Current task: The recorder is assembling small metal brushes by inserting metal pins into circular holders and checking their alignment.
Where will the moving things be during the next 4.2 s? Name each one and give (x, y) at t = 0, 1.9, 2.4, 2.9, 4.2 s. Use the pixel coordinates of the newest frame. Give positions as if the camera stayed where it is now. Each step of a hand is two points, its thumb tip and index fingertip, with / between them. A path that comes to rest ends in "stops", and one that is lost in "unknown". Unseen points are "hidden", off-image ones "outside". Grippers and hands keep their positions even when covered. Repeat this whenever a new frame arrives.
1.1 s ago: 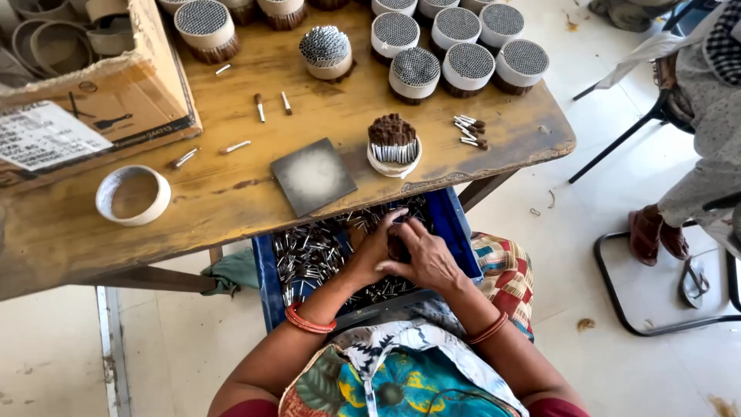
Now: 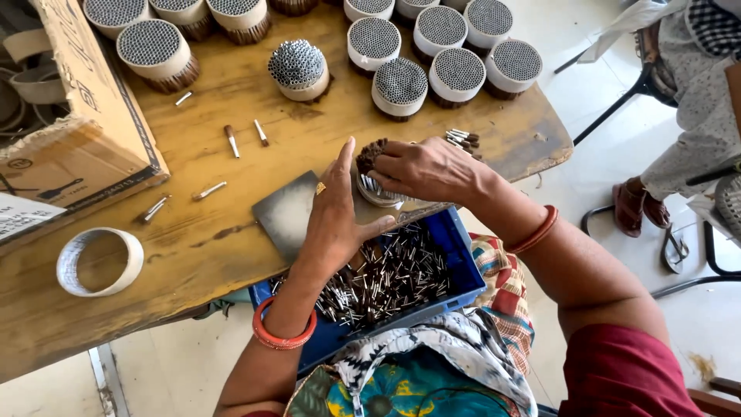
bunch of brown brush tips with metal ferrules: hidden hidden (383, 233) (385, 247) (420, 259)
left hand: (393, 221)/(347, 137) (391, 262)/(390, 249) (387, 251)/(338, 213) (387, 283)/(384, 236) (421, 277)/(416, 259)
right hand: (378, 180)/(392, 171) (441, 321)/(433, 312) (414, 252)/(414, 245) (378, 259)/(384, 216) (415, 277)/(420, 238)

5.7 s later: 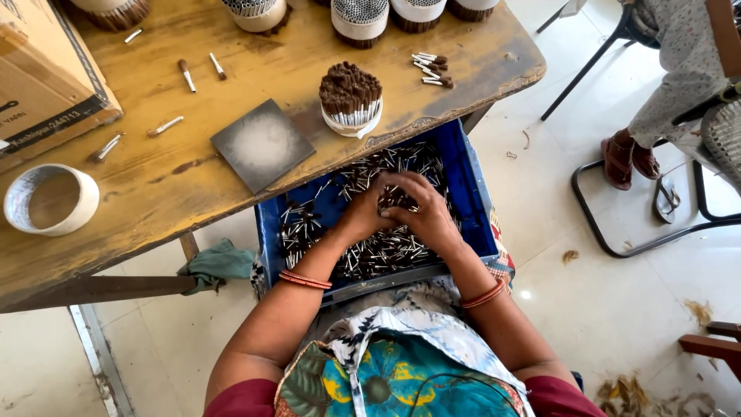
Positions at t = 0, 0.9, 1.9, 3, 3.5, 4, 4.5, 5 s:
bunch of brown brush tips with metal ferrules: (394, 199) (375, 197) (369, 203) (362, 202) (382, 205) (371, 202) (368, 199) (366, 198)
left hand: (401, 219)/(395, 182) (388, 213)/(382, 195) (388, 207)/(385, 195) (357, 173)/(364, 178) (374, 181)/(391, 195) (385, 216)/(382, 204) (381, 211)/(380, 196) (374, 210)/(375, 198)
right hand: (386, 210)/(388, 179) (383, 213)/(377, 205) (409, 196)/(402, 188) (389, 218)/(371, 202) (375, 230)/(376, 206) (389, 210)/(383, 199) (389, 205)/(389, 184) (390, 212)/(391, 200)

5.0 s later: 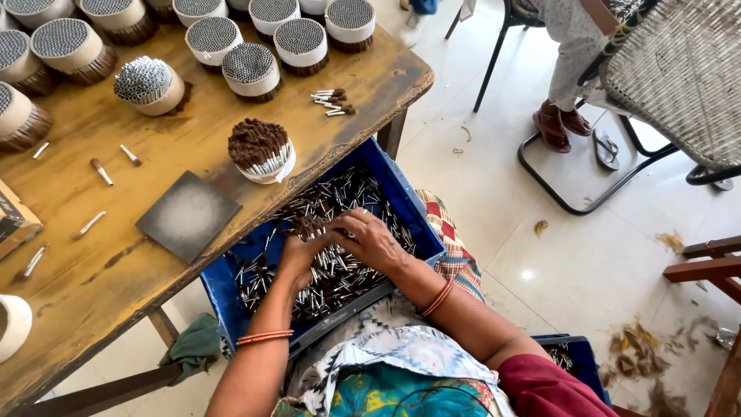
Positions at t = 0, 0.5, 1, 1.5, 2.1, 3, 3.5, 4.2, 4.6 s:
bunch of brown brush tips with metal ferrules: (313, 229) (314, 245) (317, 239) (320, 229) (322, 246) (319, 239) (315, 231) (323, 240) (320, 249)
left hand: (327, 238)/(326, 227) (317, 229)/(317, 218) (307, 211)/(320, 217) (340, 238)/(337, 219) (333, 236)/(336, 223) (320, 213)/(335, 217) (339, 233)/(333, 223) (339, 235)/(339, 222) (346, 251)/(347, 233)
right hand: (333, 238)/(331, 226) (316, 266)/(301, 222) (332, 239)/(322, 225) (319, 260)/(311, 204) (317, 267)/(301, 217) (321, 260)/(315, 240) (328, 241)/(319, 222) (339, 226)/(328, 216) (322, 271)/(300, 224)

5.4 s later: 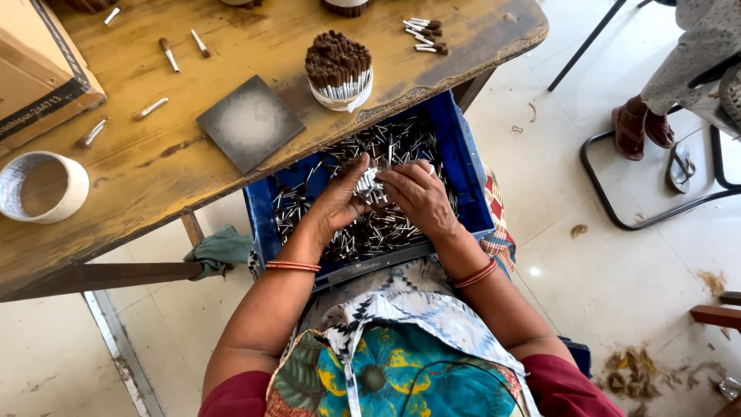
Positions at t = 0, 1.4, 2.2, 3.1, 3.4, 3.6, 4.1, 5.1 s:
bunch of brown brush tips with metal ferrules: (368, 185) (371, 191) (367, 175) (372, 192) (372, 183) (381, 181) (384, 184) (366, 187)
left hand: (363, 162)/(369, 165) (385, 197)/(387, 179) (376, 188)/(366, 158) (385, 195)/(388, 173) (378, 189)/(370, 161) (388, 192)/(382, 157) (395, 194)/(390, 148) (372, 171)/(374, 161)
right hand: (385, 189)/(381, 174) (366, 217)/(360, 175) (372, 199)/(365, 187) (364, 216)/(365, 155) (371, 201)/(371, 168) (380, 180)/(379, 168) (386, 174)/(384, 168) (365, 212)/(368, 155)

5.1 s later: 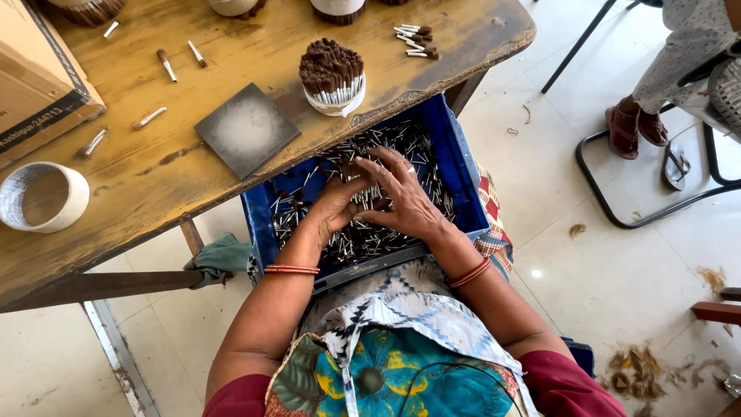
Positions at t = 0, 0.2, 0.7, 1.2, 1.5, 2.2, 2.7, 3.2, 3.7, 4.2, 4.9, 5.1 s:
bunch of brown brush tips with metal ferrules: (359, 191) (363, 194) (358, 181) (360, 193) (364, 195) (356, 181) (365, 192) (371, 179) (383, 189) (364, 180) (368, 187) (377, 185)
left hand: (365, 175)/(367, 165) (379, 192)/(384, 181) (359, 165)/(363, 165) (382, 203)/(384, 185) (379, 195)/(376, 176) (367, 170)/(367, 163) (383, 196)/(387, 181) (388, 188)/(375, 157) (393, 201)/(386, 147) (369, 169)/(375, 163) (379, 196)/(377, 174) (385, 193)/(376, 153)
right hand: (358, 215)/(359, 159) (361, 215)/(355, 164) (386, 189)/(380, 179) (360, 221)/(348, 170) (360, 219)/(345, 177) (362, 205)/(361, 169) (365, 214)/(356, 164) (390, 170)/(389, 154) (382, 178)/(381, 171) (382, 184)/(381, 175) (363, 216)/(357, 167) (377, 186)/(376, 171)

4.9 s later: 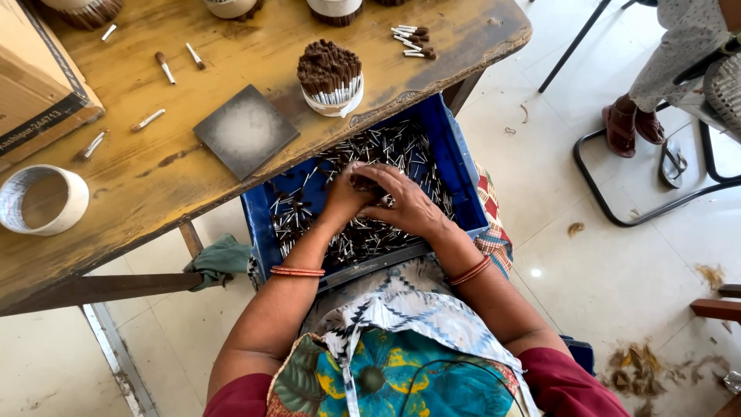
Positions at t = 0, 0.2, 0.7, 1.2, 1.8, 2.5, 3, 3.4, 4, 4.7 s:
bunch of brown brush tips with metal ferrules: (367, 186) (376, 185) (385, 190) (361, 175) (377, 185) (381, 185) (379, 185) (378, 185) (380, 190) (365, 182)
left hand: (378, 196)/(377, 175) (384, 193)/(376, 153) (395, 202)/(390, 150) (374, 176)/(371, 161) (390, 193)/(375, 148) (393, 199)/(384, 152) (391, 198)/(381, 151) (391, 198)/(381, 152) (390, 201)/(385, 153) (383, 183)/(382, 167)
right hand: (362, 215)/(357, 166) (376, 185)/(375, 171) (387, 172)/(388, 167) (376, 182)/(376, 166) (382, 174)/(381, 165) (389, 168)/(387, 163) (386, 168)/(386, 164) (385, 171)/(383, 166) (386, 172)/(384, 167) (393, 164)/(391, 151)

